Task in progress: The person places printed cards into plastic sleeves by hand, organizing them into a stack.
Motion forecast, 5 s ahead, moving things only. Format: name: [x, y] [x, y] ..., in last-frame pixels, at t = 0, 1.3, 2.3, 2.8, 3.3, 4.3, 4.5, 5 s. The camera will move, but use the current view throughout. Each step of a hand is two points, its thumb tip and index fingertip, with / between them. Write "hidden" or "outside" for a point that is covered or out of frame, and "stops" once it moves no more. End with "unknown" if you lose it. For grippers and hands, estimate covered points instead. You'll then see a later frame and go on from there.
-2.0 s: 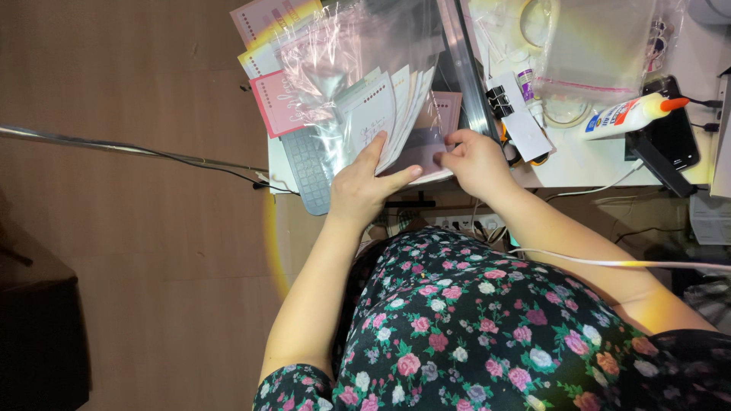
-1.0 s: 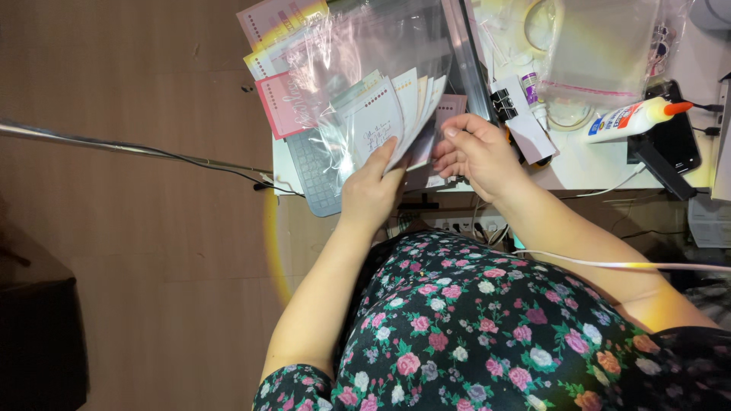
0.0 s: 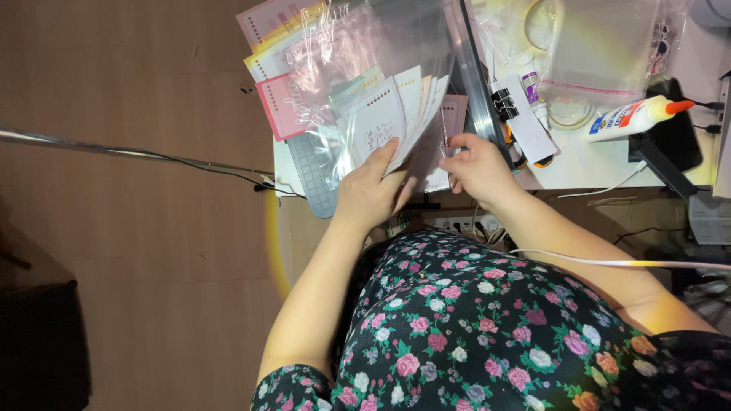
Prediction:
left hand: [415, 177]/[404, 167] [401, 168]/[389, 144] [426, 183]/[413, 172] [397, 167]/[409, 152] [401, 172]/[402, 162] [402, 165]/[399, 164] [398, 162]/[396, 160] [403, 166]/[410, 161]
right hand: [441, 161]/[453, 145] [429, 142]/[437, 117] [437, 152]/[439, 134] [432, 168]/[447, 149] [437, 152]/[449, 126] [439, 142]/[434, 141] [447, 118]/[438, 123] [433, 145]/[440, 140]

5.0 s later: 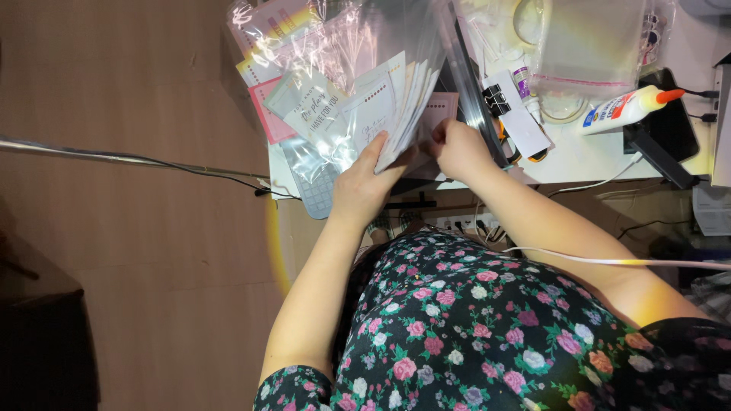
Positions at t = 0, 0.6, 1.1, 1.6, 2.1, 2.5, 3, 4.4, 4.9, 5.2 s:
stack of printed cards in clear sleeves: [368, 94] [367, 91] [365, 90] [372, 92] [369, 90] [401, 109] [404, 123] [410, 123] [417, 126] [405, 119]
left hand: [397, 167]/[404, 161] [392, 168]/[396, 160] [393, 163]/[401, 156] [392, 166]/[401, 157] [395, 166]/[406, 155] [423, 182]/[451, 178] [319, 147]/[250, 135] [336, 139]/[302, 85] [387, 161]/[357, 128] [321, 154]/[293, 140]
right hand: [427, 145]/[435, 140] [435, 139]/[443, 136] [425, 148]/[431, 139] [434, 121]/[429, 115] [423, 162]/[434, 141] [457, 100]/[446, 110] [428, 141]/[439, 116] [434, 140]/[439, 116] [427, 134]/[432, 126] [432, 122]/[434, 117]

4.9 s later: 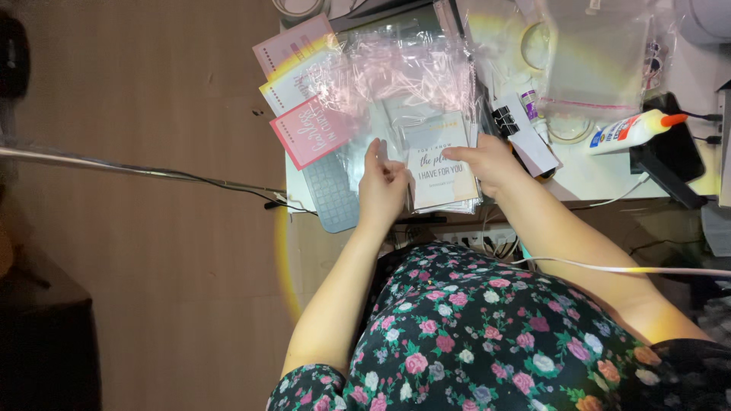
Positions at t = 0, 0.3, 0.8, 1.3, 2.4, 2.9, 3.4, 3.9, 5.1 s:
stack of printed cards in clear sleeves: [432, 143] [421, 136] [426, 140] [421, 134] [487, 89] [493, 86] [418, 128] [428, 119] [428, 117]
left hand: [403, 174]/[375, 142] [342, 166]/[316, 153] [410, 183]/[403, 156] [395, 163]/[363, 141] [374, 179]/[368, 175] [378, 143]/[352, 152] [362, 140]/[358, 139] [346, 140]/[354, 133] [417, 183]/[377, 118]
right hand: [440, 150]/[445, 142] [446, 139]/[447, 135] [429, 154]/[434, 133] [430, 153]/[435, 132] [508, 103]/[495, 88] [522, 96]/[511, 112] [434, 149]/[432, 129] [444, 138]/[442, 122] [443, 160]/[447, 125]

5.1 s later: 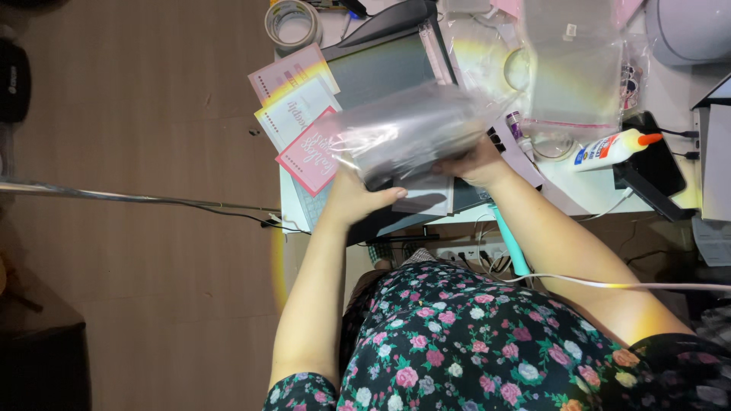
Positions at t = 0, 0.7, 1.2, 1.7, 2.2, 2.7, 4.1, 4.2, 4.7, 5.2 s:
stack of printed cards in clear sleeves: [411, 135] [433, 135] [437, 97] [376, 139] [393, 165] [404, 163] [493, 78] [500, 65] outside outside
left hand: [403, 196]/[364, 137] [401, 161]/[370, 109] [351, 176]/[322, 169] [370, 170]/[336, 149] [356, 206]/[324, 173] [361, 212]/[304, 158] [437, 85]/[416, 78] [464, 57]/[444, 57] outside outside
right hand: [428, 174]/[430, 142] [436, 172]/[440, 98] [436, 114]/[453, 99] [491, 102]/[429, 92] [456, 157]/[468, 138] [454, 162]/[458, 136] [662, 58]/[577, 33] [640, 90]/[578, 88] [588, 95]/[553, 85] [544, 127]/[559, 112]

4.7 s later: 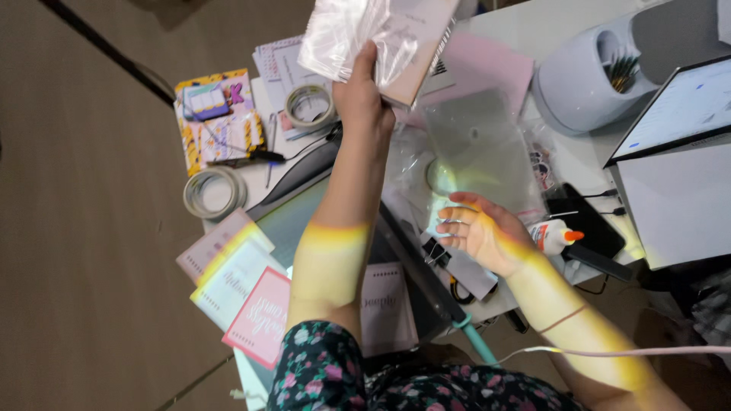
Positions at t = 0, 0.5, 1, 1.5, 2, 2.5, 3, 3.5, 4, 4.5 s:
stack of printed cards in clear sleeves: [379, 40] [365, 89] [366, 95] [373, 133] stops
single clear plastic sleeve: hidden hidden hidden hidden hidden hidden [464, 166] [437, 320] [354, 360] outside
left hand: [372, 38]/[360, 45] [369, 108]/[350, 126] [384, 124]/[354, 139] [362, 282]/[354, 268] [352, 356]/[342, 341] [385, 348]/[382, 330] [382, 359]/[379, 343] [417, 389]/[385, 306] outside/[275, 346] outside
right hand: [485, 202]/[452, 195] [461, 223]/[469, 208] [447, 236]/[454, 217] [473, 235]/[468, 230] [474, 219]/[471, 214] [466, 223]/[470, 224] [455, 219]/[457, 219] [441, 347]/[436, 348] [345, 328]/[315, 288] [297, 273]/[278, 254]

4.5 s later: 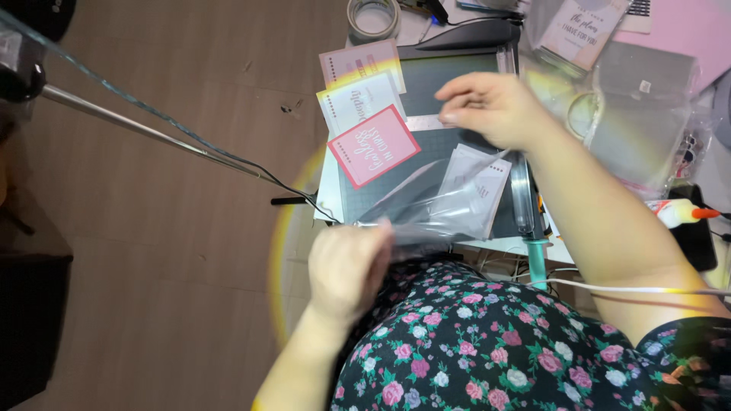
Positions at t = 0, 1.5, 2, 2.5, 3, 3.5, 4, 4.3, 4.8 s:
pink 'fearless in Christ' card: [373, 146] [530, 117] [527, 146] [577, 126] [555, 152] [536, 194] [462, 171] [486, 151] [472, 150]
single clear plastic sleeve: [428, 211] [397, 198] [396, 189] [420, 177] [436, 172] [440, 137] [473, 116] [512, 120] [474, 119]
left hand: [388, 245]/[394, 230] [478, 211]/[444, 182] [423, 173]/[419, 162] [450, 150]/[434, 129] [475, 157]/[478, 146] [521, 150]/[517, 149] [547, 197]/[549, 197] [555, 233]/[562, 226] [460, 161]/[424, 137]
right hand: [451, 118]/[444, 93] [562, 130]/[574, 118] [553, 168]/[568, 157] [598, 167]/[623, 131] [585, 185]/[598, 180] [543, 209]/[550, 199] [502, 190]/[503, 184] [490, 187]/[486, 189] [487, 192]/[483, 181]

